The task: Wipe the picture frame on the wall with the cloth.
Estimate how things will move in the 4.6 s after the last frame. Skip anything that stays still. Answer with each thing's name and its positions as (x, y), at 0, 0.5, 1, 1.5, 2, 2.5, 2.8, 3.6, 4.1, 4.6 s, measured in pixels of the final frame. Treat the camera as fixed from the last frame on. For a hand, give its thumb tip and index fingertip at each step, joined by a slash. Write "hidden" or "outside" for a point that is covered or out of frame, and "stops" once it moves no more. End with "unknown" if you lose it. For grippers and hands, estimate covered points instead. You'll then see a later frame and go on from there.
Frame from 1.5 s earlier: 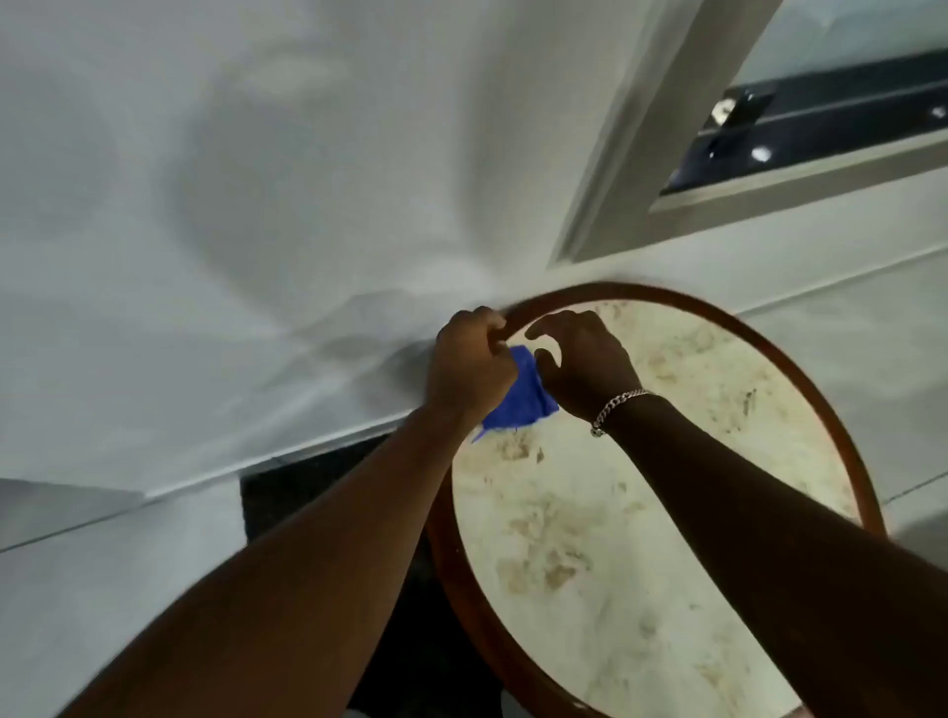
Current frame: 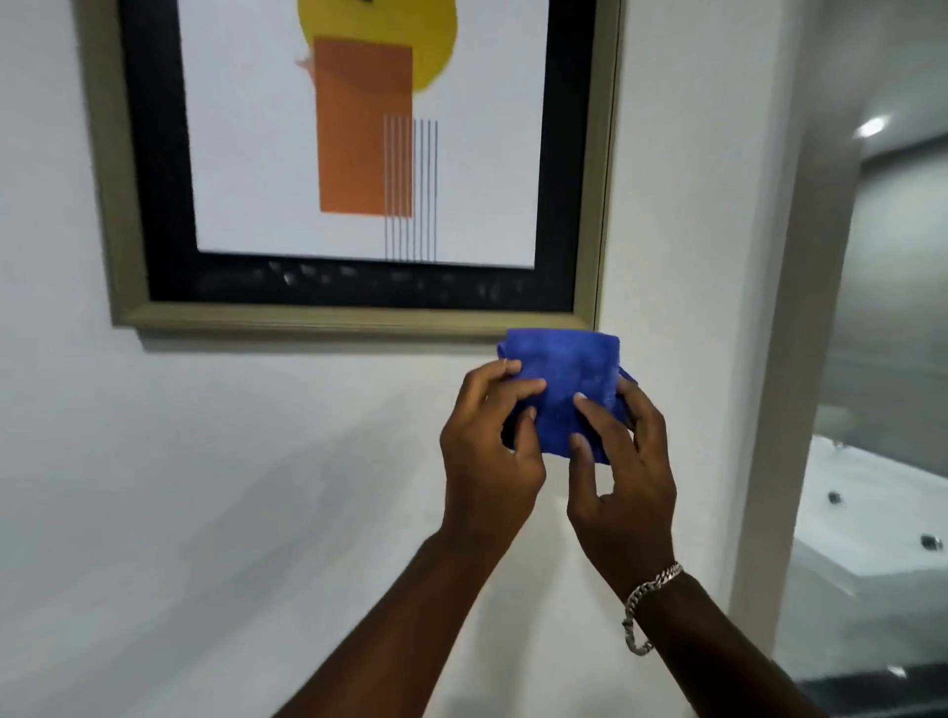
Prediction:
blue cloth: (563, 388) (535, 288) (527, 308) (493, 311) (491, 298) (466, 300) (432, 302) (360, 302) (327, 296) (319, 307)
left hand: (520, 401)/(528, 375) (474, 285)/(494, 264) (424, 177)/(431, 95) (419, 193)/(430, 102) (386, 194)/(403, 99) (370, 197)/(389, 99) (355, 193)/(371, 94) (309, 171)/(315, 71) (294, 170)/(295, 69) (288, 192)/(293, 85)
right hand: (578, 429)/(582, 388) (532, 341)/(525, 284) (492, 316)/(507, 283) (460, 319)/(473, 287) (454, 306)/(477, 274) (434, 295)/(463, 268) (397, 297)/(434, 267) (317, 305)/(353, 273) (291, 295)/(326, 267) (281, 305)/(314, 273)

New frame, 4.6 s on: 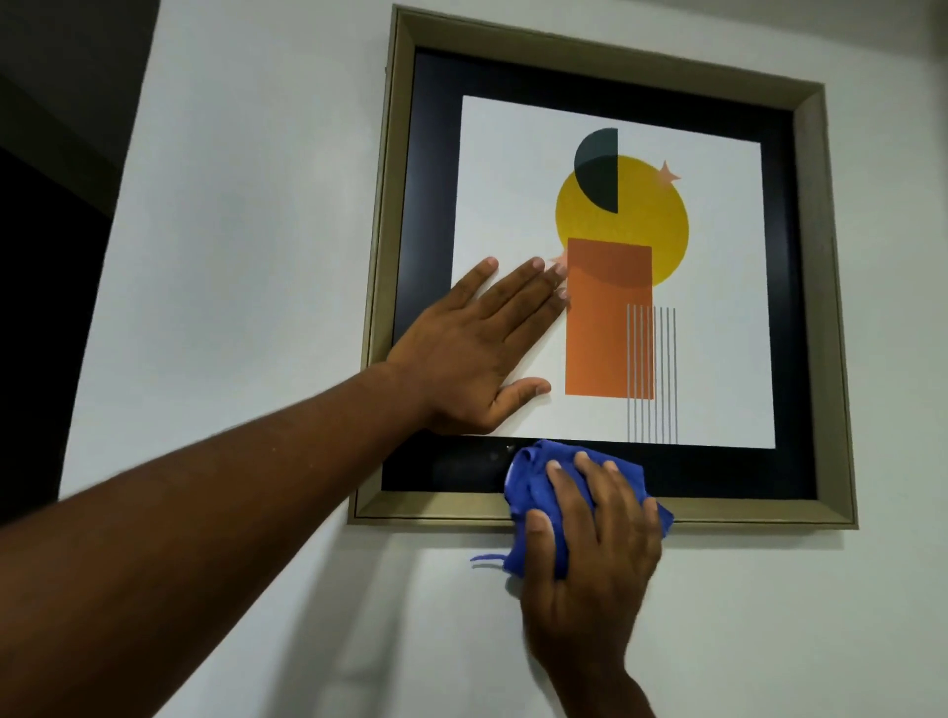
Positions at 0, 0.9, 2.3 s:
blue cloth: (578, 503) (494, 492) outside
left hand: (545, 378)/(559, 283) (532, 355)/(556, 282) outside
right hand: (538, 502)/(558, 460) (439, 490)/(460, 447) outside/(796, 689)

